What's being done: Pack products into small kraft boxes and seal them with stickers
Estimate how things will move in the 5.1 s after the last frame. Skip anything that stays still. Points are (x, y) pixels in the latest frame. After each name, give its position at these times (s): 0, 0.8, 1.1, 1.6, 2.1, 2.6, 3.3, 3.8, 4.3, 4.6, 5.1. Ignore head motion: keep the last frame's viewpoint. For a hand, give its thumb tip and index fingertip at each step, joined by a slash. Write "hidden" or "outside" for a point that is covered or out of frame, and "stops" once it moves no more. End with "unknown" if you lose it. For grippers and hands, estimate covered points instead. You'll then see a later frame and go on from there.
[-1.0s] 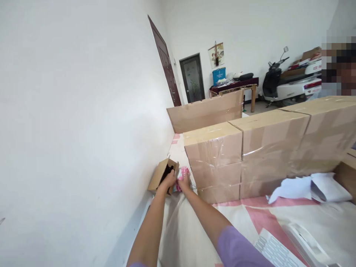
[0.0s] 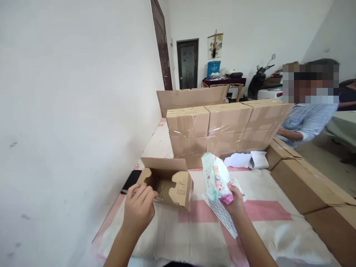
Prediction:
small kraft box: (166, 184) (179, 239) (176, 235) (178, 238) (182, 233) (188, 227) (181, 194) (178, 187) (176, 181) stops
pink wet wipes pack: (216, 178) (187, 236) (185, 233) (189, 226) (187, 226) (187, 226) hidden hidden hidden hidden hidden
left hand: (148, 197)/(157, 201) (167, 251)/(170, 259) (167, 249)/(171, 258) (167, 246)/(170, 256) (164, 220)/(168, 225) (183, 248)/(155, 232) (163, 199)/(168, 190) unknown
right hand: (225, 184)/(217, 177) (184, 235)/(189, 218) (188, 233)/(190, 220) (191, 252)/(199, 236) (203, 256)/(205, 259) (211, 203)/(210, 182) (196, 192)/(197, 184) (242, 192)/(242, 190) (244, 190)/(244, 197) (244, 192)/(243, 195) (241, 189)/(247, 195)

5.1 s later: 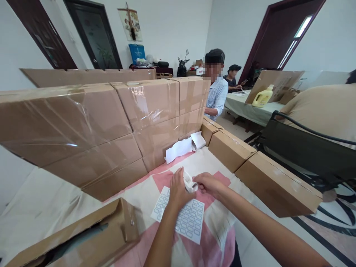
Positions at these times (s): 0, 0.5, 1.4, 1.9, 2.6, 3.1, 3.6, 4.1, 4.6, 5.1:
small kraft box: (78, 239) (78, 239) (78, 239) (78, 239) (82, 253) (83, 247) (111, 238) (91, 252) (92, 254) outside
white sticker sheet: (182, 217) (182, 217) (182, 217) (182, 217) (182, 217) (182, 217) (182, 217) (182, 217) (182, 217) (173, 210)
left hand: (192, 191)/(183, 168) (194, 190)/(182, 168) (203, 191)/(204, 194) (216, 242)/(215, 245) outside (61, 245)/(56, 250) (102, 236)/(98, 248) (121, 225)/(116, 229) (114, 217)/(106, 210) (170, 227)/(168, 211)
right hand: (191, 181)/(197, 183) (192, 190)/(199, 197) (205, 195)/(201, 195) (171, 207)/(166, 200) (118, 218)/(108, 202) (110, 260)/(108, 220) (129, 238)/(125, 208) (121, 259)/(115, 221) (120, 262)/(113, 209) (181, 233)/(179, 202)

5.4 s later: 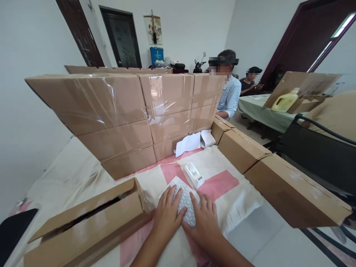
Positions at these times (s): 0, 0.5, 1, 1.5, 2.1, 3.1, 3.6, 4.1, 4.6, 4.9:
small kraft box: (89, 226) (89, 226) (89, 226) (89, 226) (89, 226) (89, 226) (89, 226) (101, 219) stops
white sticker sheet: (182, 200) (183, 198) (179, 192) (179, 195) (176, 209) (178, 218) (182, 211) stops
small white sticker: hidden hidden hidden hidden hidden (171, 201) (144, 202) (142, 206) stops
left hand: (183, 205)/(181, 189) (175, 199)/(172, 187) (171, 195)/(160, 181) (175, 200)/(166, 183) (175, 206)/(178, 197) (170, 200)/(170, 197) outside (114, 209)/(116, 197) (116, 202)/(117, 203) (124, 198)/(124, 202)
right hand: (186, 218)/(190, 193) (191, 205)/(193, 195) (185, 201)/(188, 195) (185, 188)/(186, 196) (179, 205)/(176, 214) (177, 199)/(173, 195) (149, 196)/(149, 197) (145, 202)/(141, 206) stops

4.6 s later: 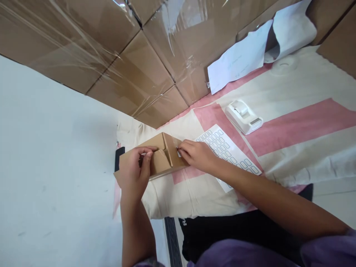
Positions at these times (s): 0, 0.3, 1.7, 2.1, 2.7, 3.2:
small kraft box: (151, 158) (152, 159) (181, 171) (306, 188) hidden outside
left hand: (150, 152)/(152, 153) (156, 149)/(158, 151) unknown
right hand: (181, 150)/(179, 151) (181, 149)/(180, 151) (246, 245)/(249, 196) unknown

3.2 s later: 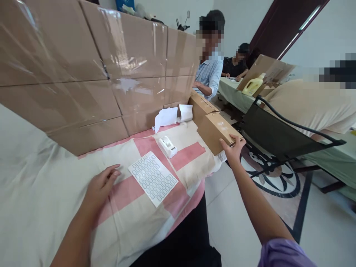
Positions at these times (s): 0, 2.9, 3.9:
small kraft box: hidden outside (23, 179)
left hand: (118, 172)/(120, 168) (1, 190)/outside (25, 254)/outside

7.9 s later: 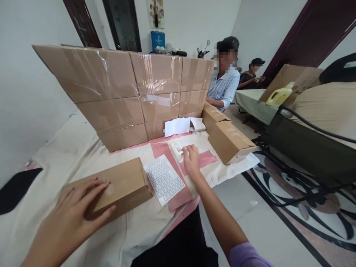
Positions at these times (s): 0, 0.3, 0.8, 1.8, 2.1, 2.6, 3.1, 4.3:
white tape dispenser: (178, 151) (180, 151) (179, 153) (175, 160) stops
small kraft box: (108, 191) (112, 174) (114, 177) (115, 176) (112, 179) (111, 182) (75, 204) (109, 179)
left hand: (116, 205)/(111, 184) (114, 187)/(110, 169) (111, 188)/(108, 172) (111, 185)/(108, 170) (113, 187)/(108, 170) (106, 187)/(104, 171) (118, 203)/(122, 196) (103, 164)/(106, 156)

